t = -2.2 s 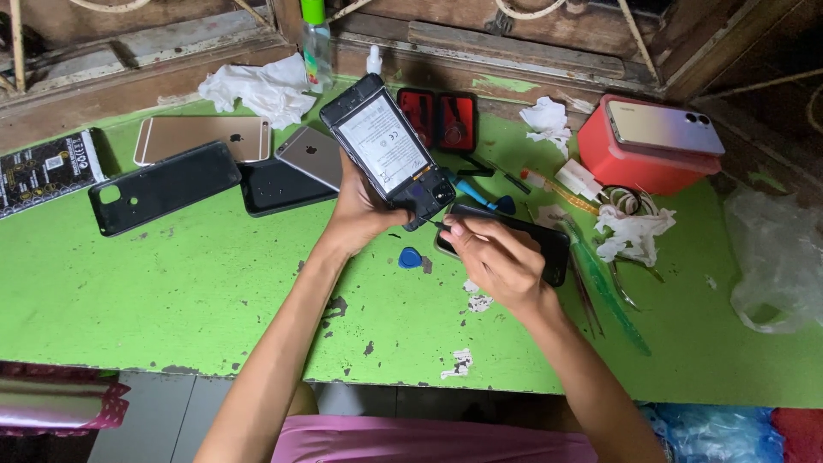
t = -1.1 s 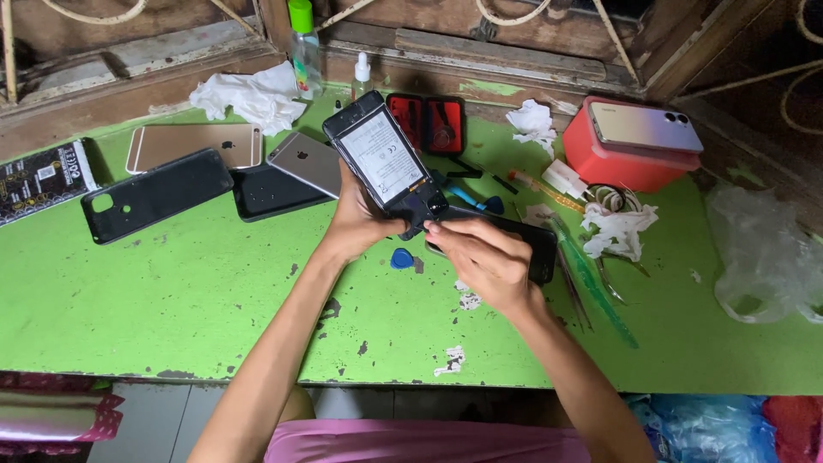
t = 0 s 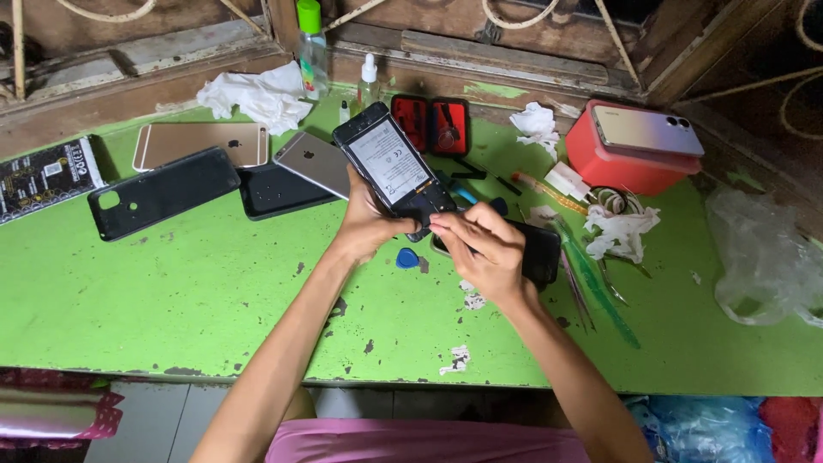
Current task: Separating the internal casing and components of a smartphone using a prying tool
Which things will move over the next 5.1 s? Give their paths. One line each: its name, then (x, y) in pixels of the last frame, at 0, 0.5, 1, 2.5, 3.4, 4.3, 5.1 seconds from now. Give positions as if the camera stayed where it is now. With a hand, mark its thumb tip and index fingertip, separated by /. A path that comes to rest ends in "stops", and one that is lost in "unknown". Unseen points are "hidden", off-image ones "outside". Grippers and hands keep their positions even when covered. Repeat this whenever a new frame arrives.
opened black smartphone with exposed battery: (392, 168) (400, 173) (408, 181) (412, 183) (416, 183) (425, 199) (426, 199)
left hand: (417, 228)/(379, 167) (421, 235)/(384, 169) (420, 246)/(392, 178) (421, 245)/(395, 179) (421, 250)/(396, 178) (424, 262)/(414, 183) (423, 252)/(418, 179)
right hand: (437, 219)/(433, 218) (447, 223)/(436, 223) (444, 231)/(429, 221) (440, 231)/(438, 230) (436, 231)/(444, 224) (435, 247)/(430, 248) (440, 244)/(417, 220)

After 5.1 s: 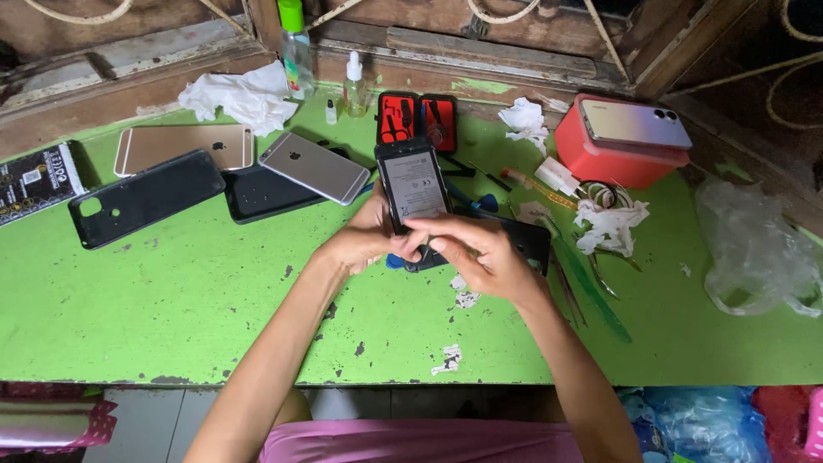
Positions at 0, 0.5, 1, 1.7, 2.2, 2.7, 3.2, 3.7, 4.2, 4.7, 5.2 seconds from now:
opened black smartphone with exposed battery: (415, 198) (407, 184) (406, 182) (403, 179) (398, 175) (401, 180) (398, 176) stops
left hand: (414, 252)/(407, 179) (414, 246)/(393, 177) (410, 249)/(396, 181) (411, 236)/(391, 169) (410, 244)/(388, 176) (413, 249)/(395, 174) (417, 248)/(388, 175) (412, 237)/(378, 167) (412, 238)/(376, 165) stops
right hand: (430, 245)/(405, 221) (438, 221)/(442, 194) (440, 228)/(428, 222) (440, 232)/(432, 222) (432, 224)/(443, 210) (438, 224)/(440, 203) (439, 216)/(444, 207) (447, 210)/(437, 203) (441, 209)/(436, 208) (444, 211)/(442, 201) (442, 213)/(436, 211)

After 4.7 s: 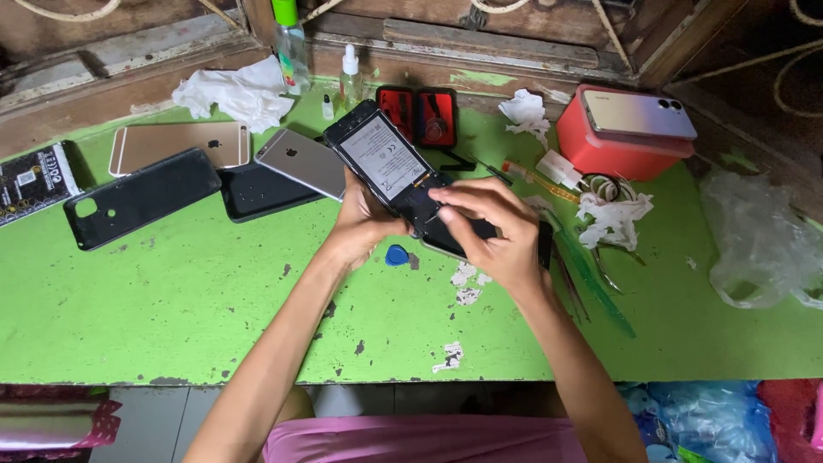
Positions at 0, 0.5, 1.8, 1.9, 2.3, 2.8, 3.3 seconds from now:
small black precision screwdriver: (440, 212) (438, 217) (438, 215) (440, 213) (439, 217) (441, 214) (505, 178)
left hand: (408, 235)/(371, 156) (407, 239)/(375, 161) (414, 238)/(388, 162) (411, 235)/(385, 160) (407, 235)/(380, 159) (414, 239)/(388, 160) (409, 237)/(377, 153)
right hand: (441, 206)/(439, 196) (439, 208)/(433, 206) (440, 213)/(431, 199) (444, 206)/(435, 194) (439, 212)/(444, 214) (442, 210)/(430, 202) (507, 178)/(534, 155)

